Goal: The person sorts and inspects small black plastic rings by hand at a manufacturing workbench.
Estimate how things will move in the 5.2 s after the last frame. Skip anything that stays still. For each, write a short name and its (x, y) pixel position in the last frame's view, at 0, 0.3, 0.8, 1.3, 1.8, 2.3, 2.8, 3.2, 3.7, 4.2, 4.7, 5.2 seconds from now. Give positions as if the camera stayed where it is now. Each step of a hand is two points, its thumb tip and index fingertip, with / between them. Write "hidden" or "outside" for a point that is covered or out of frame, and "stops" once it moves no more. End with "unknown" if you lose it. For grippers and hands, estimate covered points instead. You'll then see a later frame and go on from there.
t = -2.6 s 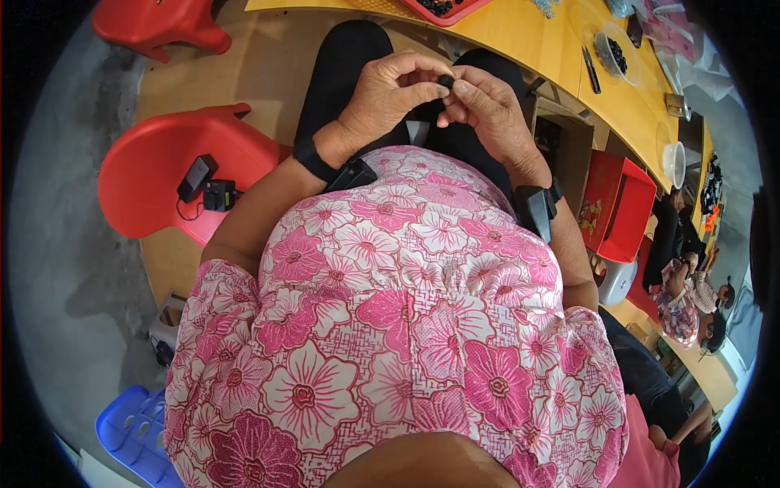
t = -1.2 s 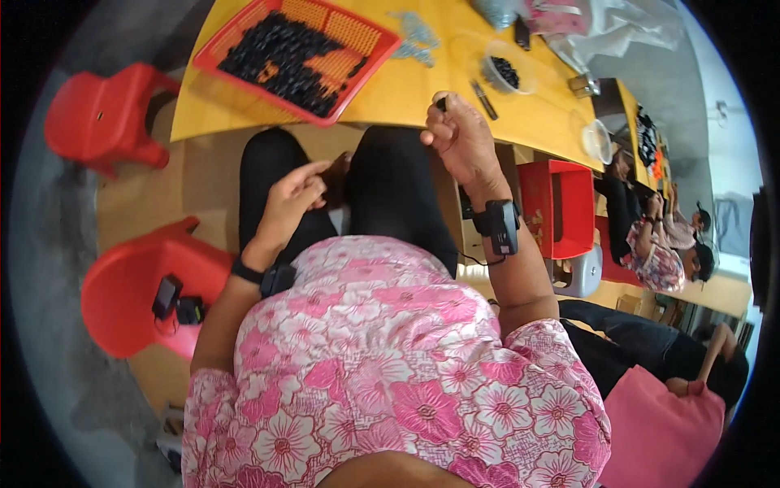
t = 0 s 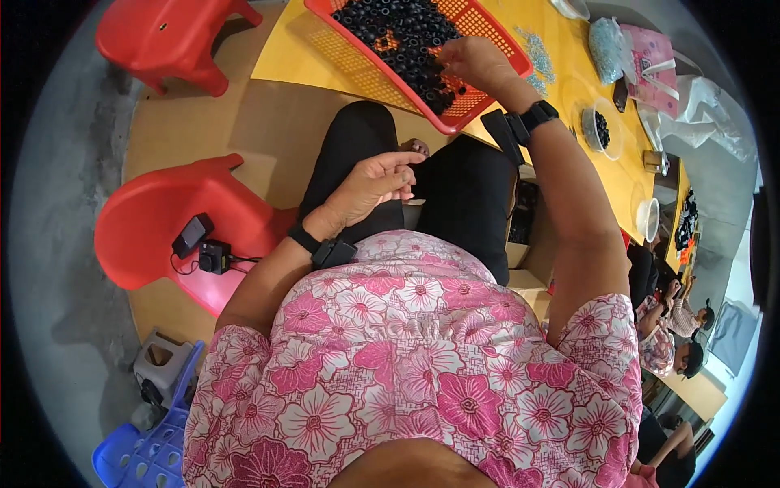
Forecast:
small black plastic ring: hidden hidden hidden hidden hidden hidden hidden (469, 142) (480, 182) (475, 170) (437, 172) (431, 169)
left hand: (408, 175)/(420, 161) (410, 175)/(422, 161) (410, 176)/(422, 162) (412, 176)/(423, 161) (409, 176)/(421, 162) (409, 175)/(420, 161) (413, 172)/(422, 157) (444, 173)/(452, 129) (477, 193)/(483, 160) (466, 176)/(471, 167) (433, 172)/(436, 172) (428, 171)/(429, 170)
right hand: (453, 65)/(446, 60) (447, 64)/(443, 56) (442, 70)/(441, 58) (440, 71)/(448, 62) (433, 74)/(429, 65) (434, 71)/(426, 65) (432, 65)/(427, 57) (486, 144)/(461, 134) (492, 193)/(476, 174) (473, 183)/(475, 169) (540, 120)/(534, 113) (536, 106)/(538, 103)

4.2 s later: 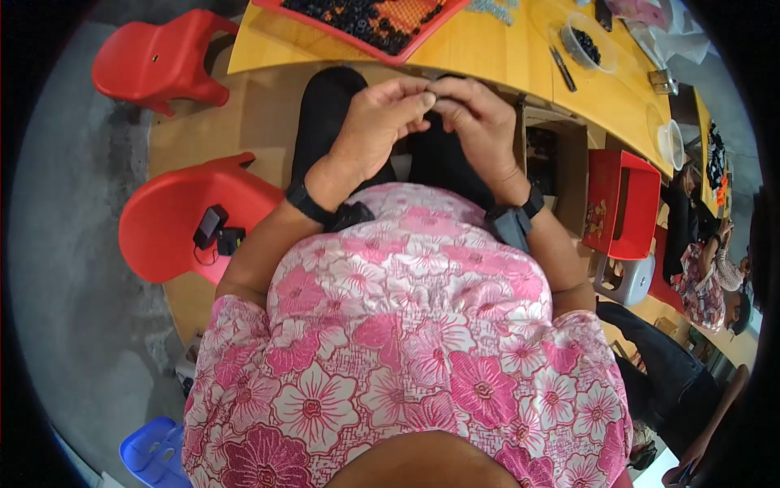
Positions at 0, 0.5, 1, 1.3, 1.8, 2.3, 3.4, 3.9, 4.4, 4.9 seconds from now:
small black plastic ring: (431, 94) (406, 113) (402, 113) (404, 117) (405, 120) hidden (404, 123) (424, 113) (431, 132) (429, 137)
tiny silver metal spring: hidden hidden hidden (503, 34) (507, 37) (504, 41) (508, 52) (469, 86) (437, 131) hidden
left hand: (422, 101)/(430, 94) (401, 113)/(406, 113) (399, 115)/(401, 115) (401, 118)/(403, 117) (401, 121)/(403, 120) unknown
right hand: (434, 108)/(430, 93) (512, 49)/(506, 45) (510, 41)/(512, 38) (508, 41)/(509, 38) (510, 46)/(512, 41) (508, 46)/(507, 40) (510, 51)/(517, 54) (476, 86)/(473, 92) (444, 129)/(446, 140) (439, 134)/(447, 144)

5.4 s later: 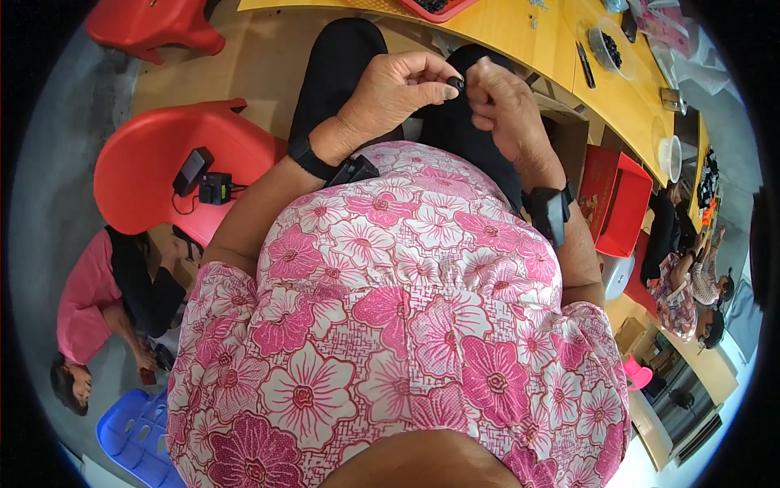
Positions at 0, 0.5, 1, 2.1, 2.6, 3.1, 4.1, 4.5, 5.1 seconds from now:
small black plastic insert: hidden (485, 82) (482, 82) (480, 84) (469, 83) (464, 85) stops
right hand: (476, 72)/(469, 90) (500, 77)/(481, 73) (502, 79)/(474, 71) (496, 83)/(476, 73) (484, 84)/(469, 74) (474, 81)/(463, 75) (469, 82)/(463, 74) (470, 84)/(464, 78) (468, 87)/(462, 81)

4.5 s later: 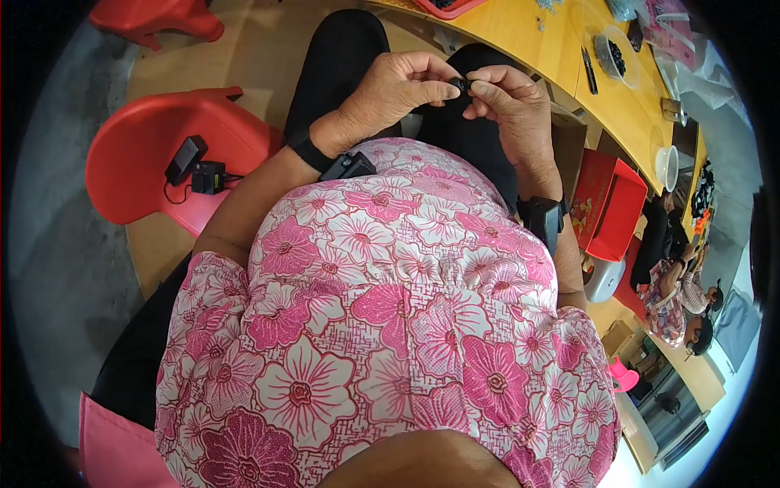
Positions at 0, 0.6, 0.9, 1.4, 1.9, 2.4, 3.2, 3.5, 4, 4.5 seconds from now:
left hand: (451, 91)/(456, 81) (451, 94)/(454, 80) (450, 94)/(452, 79) (446, 95)/(447, 82) (446, 95)/(449, 83) (443, 89)/(446, 76) (446, 89)/(452, 73) (448, 84)/(453, 70) (453, 92)/(460, 64) (459, 95)/(463, 68)
right hand: (476, 83)/(470, 77) (474, 86)/(468, 80) (468, 88)/(465, 81) (464, 88)/(460, 83) (468, 90)/(461, 84) (466, 83)/(459, 80) (476, 76)/(458, 88) (475, 74)/(459, 85) (458, 80)/(445, 80) (450, 91)/(442, 81)

